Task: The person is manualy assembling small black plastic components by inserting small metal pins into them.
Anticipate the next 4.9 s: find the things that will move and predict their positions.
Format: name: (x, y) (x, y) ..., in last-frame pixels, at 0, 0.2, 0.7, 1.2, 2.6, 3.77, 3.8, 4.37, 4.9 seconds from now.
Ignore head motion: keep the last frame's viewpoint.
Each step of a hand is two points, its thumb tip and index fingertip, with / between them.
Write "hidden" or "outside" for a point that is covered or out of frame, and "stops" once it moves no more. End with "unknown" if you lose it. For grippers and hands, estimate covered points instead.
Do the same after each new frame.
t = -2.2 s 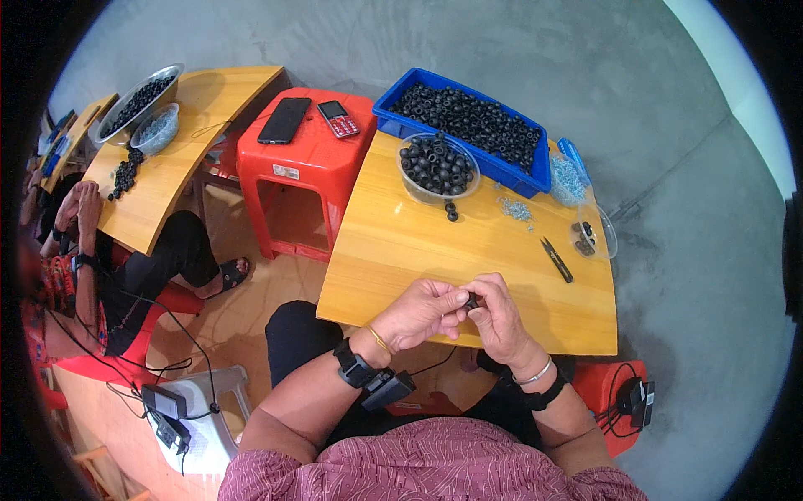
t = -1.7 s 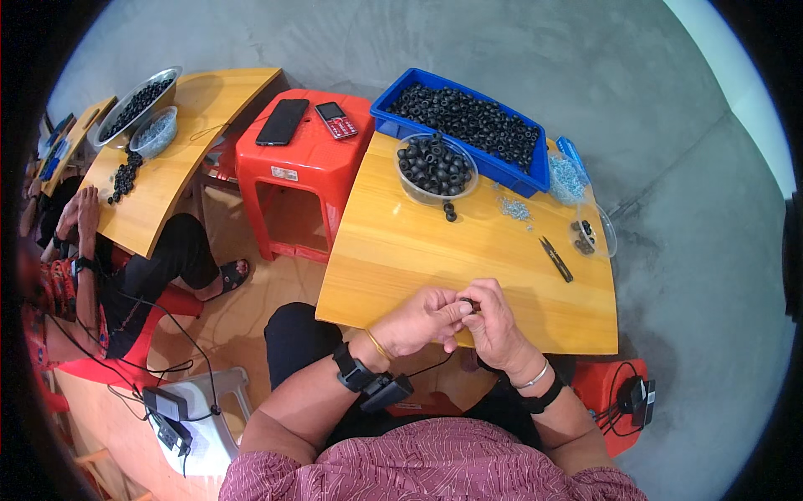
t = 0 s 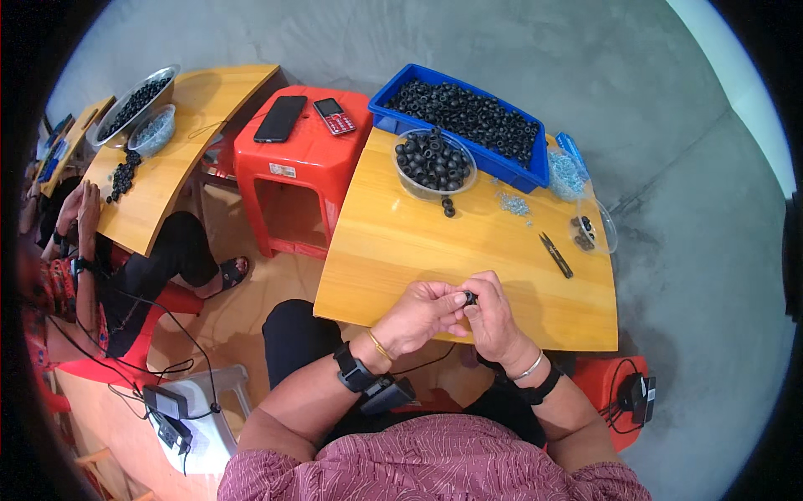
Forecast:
small black plastic component: (470, 298) (470, 303) (469, 305) (470, 300) (473, 304) (472, 301) (472, 300) (508, 295) hidden
left hand: (460, 293)/(469, 299) (459, 295)/(467, 305) (468, 297)/(475, 309) (465, 296)/(473, 306) (475, 316)/(478, 291) (466, 301)/(471, 303) (468, 302)/(473, 304) (473, 314)/(481, 314) (463, 301)/(473, 298)
right hand: (464, 307)/(466, 286) (463, 313)/(466, 291) (460, 313)/(459, 290) (463, 310)/(462, 290) (469, 308)/(469, 296) (484, 300)/(485, 296) (484, 299)/(485, 296) (516, 294)/(516, 286) (547, 215)/(551, 204)

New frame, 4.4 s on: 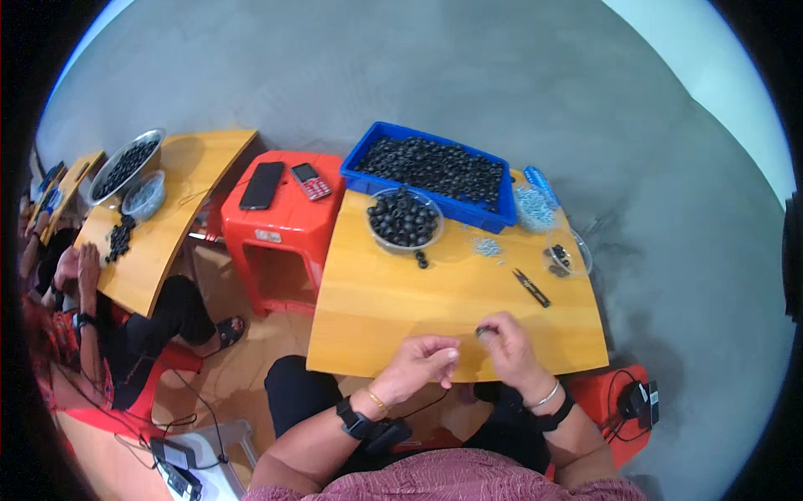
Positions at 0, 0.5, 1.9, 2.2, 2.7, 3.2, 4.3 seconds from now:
handful of black plastic components: hidden hidden hidden (469, 194) (468, 203) (473, 202) (492, 209)
left hand: (452, 353)/(460, 352) (440, 343)/(450, 339) (402, 329)/(407, 322) (406, 332)/(408, 325) (414, 335)/(411, 325) (418, 345)/(413, 318) (427, 347)/(395, 297)
right hand: (491, 330)/(490, 322) (515, 249)/(518, 238) (473, 170)/(482, 177) (460, 196)/(467, 187) (456, 203)/(463, 206) (456, 202)/(466, 208) (486, 181)/(489, 194)

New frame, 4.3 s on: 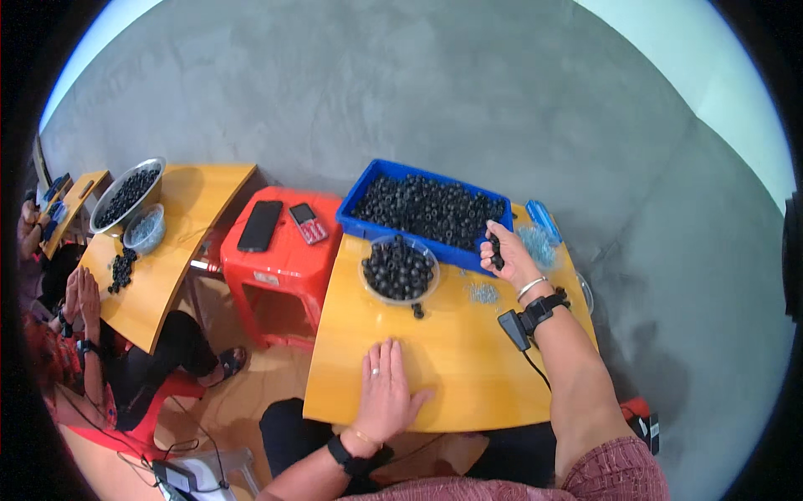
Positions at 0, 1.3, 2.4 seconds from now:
handful of black plastic components: (496, 252) (441, 341) (439, 345)
left hand: (425, 393)/(394, 346) (448, 365)/(406, 322) (428, 387)/(420, 381)
right hand: (490, 223)/(492, 236) (476, 310)/(459, 309) (471, 343)/(466, 346)

